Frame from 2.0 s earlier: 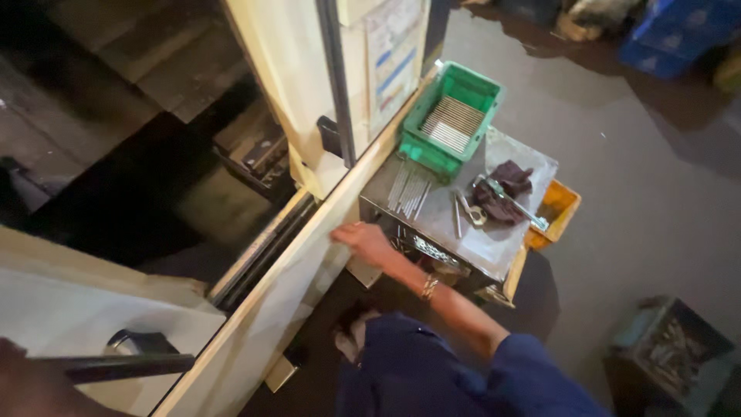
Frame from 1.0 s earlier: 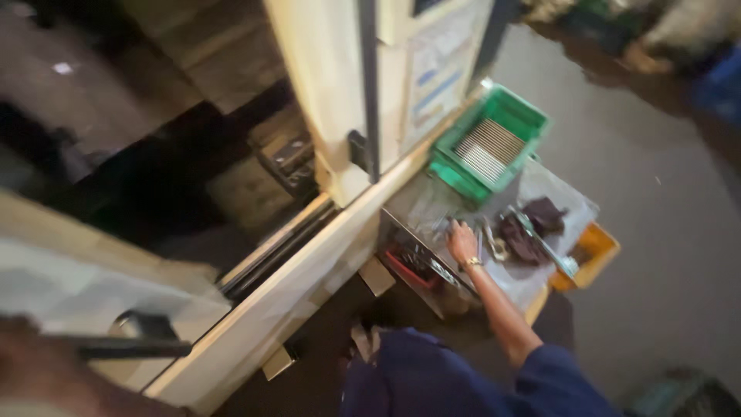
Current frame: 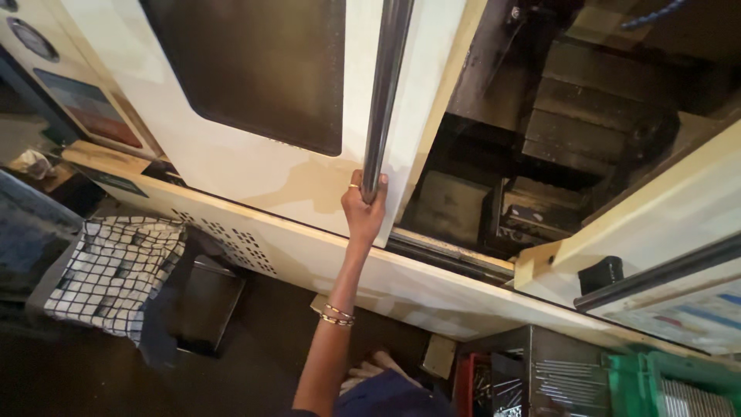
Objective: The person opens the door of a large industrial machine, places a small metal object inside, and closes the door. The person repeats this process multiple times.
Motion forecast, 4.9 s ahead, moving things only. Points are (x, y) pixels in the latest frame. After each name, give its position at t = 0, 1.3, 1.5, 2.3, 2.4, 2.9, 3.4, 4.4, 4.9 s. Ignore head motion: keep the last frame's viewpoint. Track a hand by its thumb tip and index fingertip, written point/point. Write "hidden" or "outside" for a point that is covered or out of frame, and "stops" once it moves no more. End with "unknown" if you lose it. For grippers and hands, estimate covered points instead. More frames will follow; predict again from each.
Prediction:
pair of thin steel rods: hidden hidden hidden hidden hidden (484, 343) (385, 350) outside outside
left hand: (384, 176)/(377, 186) (372, 181)/(368, 185) (367, 183)/(362, 183) (378, 209)/(360, 193) (378, 227)/(352, 207) (426, 315)/(426, 303) (379, 330)/(392, 310) (337, 391)/(365, 365) (342, 395)/(377, 390)
right hand: (538, 374)/(550, 376) (590, 411)/(604, 396) (568, 413)/(565, 401) (521, 383)/(526, 389) (509, 374)/(512, 378) (463, 334)/(456, 338) (388, 330)/(370, 334) (385, 411)/outside outside

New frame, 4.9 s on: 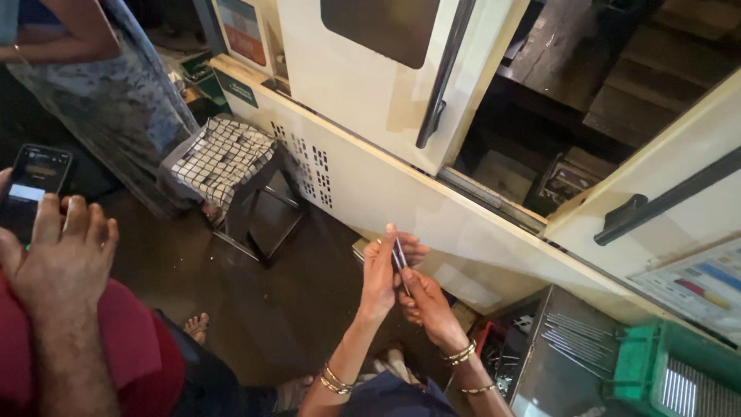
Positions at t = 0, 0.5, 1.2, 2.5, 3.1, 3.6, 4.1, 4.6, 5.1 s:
cream sliding machine door with dark window: (376, 56) (376, 56) (376, 56) hidden hidden (363, 42) (331, 31) (339, 29) (328, 20)
pair of thin steel rods: (402, 266) (425, 309) (559, 394) (557, 394) (557, 394) (557, 394) (557, 394) (557, 394) hidden
single thin steel rod: hidden hidden hidden hidden hidden hidden hidden (520, 204) (560, 83)
left hand: (389, 231)/(414, 242) (397, 235)/(412, 244) (407, 231)/(418, 234) unknown
right hand: (410, 273)/(400, 288) (431, 305)/(417, 311) (563, 377)/(567, 397) (623, 285)/(634, 283) (565, 335)/(584, 337) (566, 355)/(577, 365) (566, 351)/(569, 365) (536, 203)/(558, 193) (577, 75)/(600, 74)

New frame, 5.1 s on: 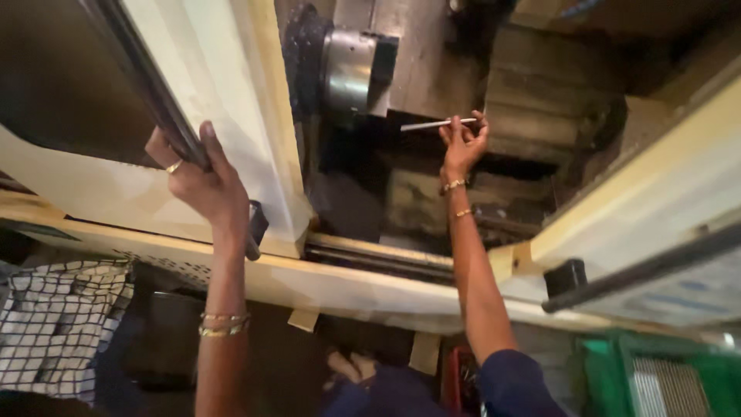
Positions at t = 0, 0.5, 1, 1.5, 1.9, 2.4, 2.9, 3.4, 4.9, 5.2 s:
cream sliding machine door with dark window: (110, 116) (106, 83) (97, 111) (97, 114) (99, 111) (91, 100) (94, 81) (237, 159) (489, 131) (459, 119)
single thin steel rod: (440, 123) (424, 89) (396, 90) (393, 88) (387, 86) (390, 86) (392, 81) (392, 81) hidden hidden
left hand: (202, 124)/(173, 129) (199, 138)/(174, 146) (197, 138)/(170, 146) (200, 134)/(174, 144) (198, 132)/(177, 144) (205, 134)/(178, 141) (215, 138)/(200, 146) (206, 176)/(206, 182) (528, 230)/(513, 228) (513, 230)/(496, 242)
right hand: (455, 108)/(477, 100) (442, 79)/(465, 76) (414, 88)/(417, 78) (414, 86)/(416, 79) (405, 83)/(405, 79) (404, 82)/(406, 78) (394, 100)/(411, 86) (600, 309)/(602, 304) (609, 238)/(594, 236) (592, 238)/(580, 234)

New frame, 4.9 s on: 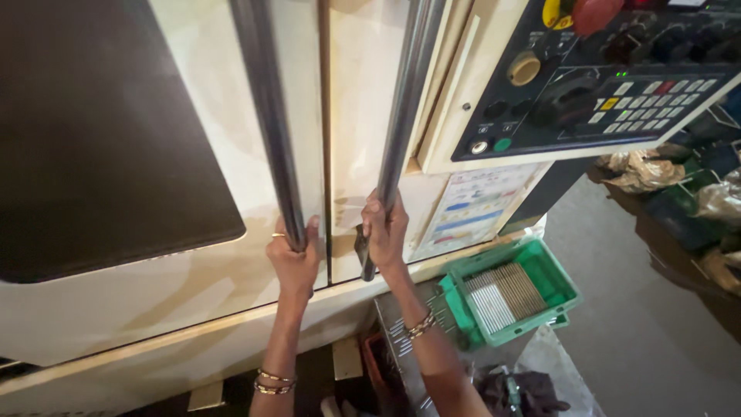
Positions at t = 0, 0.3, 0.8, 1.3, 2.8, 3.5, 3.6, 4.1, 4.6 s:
cream sliding machine door with dark window: (122, 156) (109, 152) outside stops
left hand: (314, 219)/(304, 223) (315, 223)/(307, 240) (343, 218)/(338, 233) (355, 218)/(358, 219) (116, 193)/(32, 165) (106, 201)/(34, 172) stops
right hand: (373, 200)/(370, 202) (370, 204)/(367, 204) (391, 187)/(389, 189) (400, 189)/(398, 187) (245, 172)/(263, 130) (238, 176)/(254, 135) stops

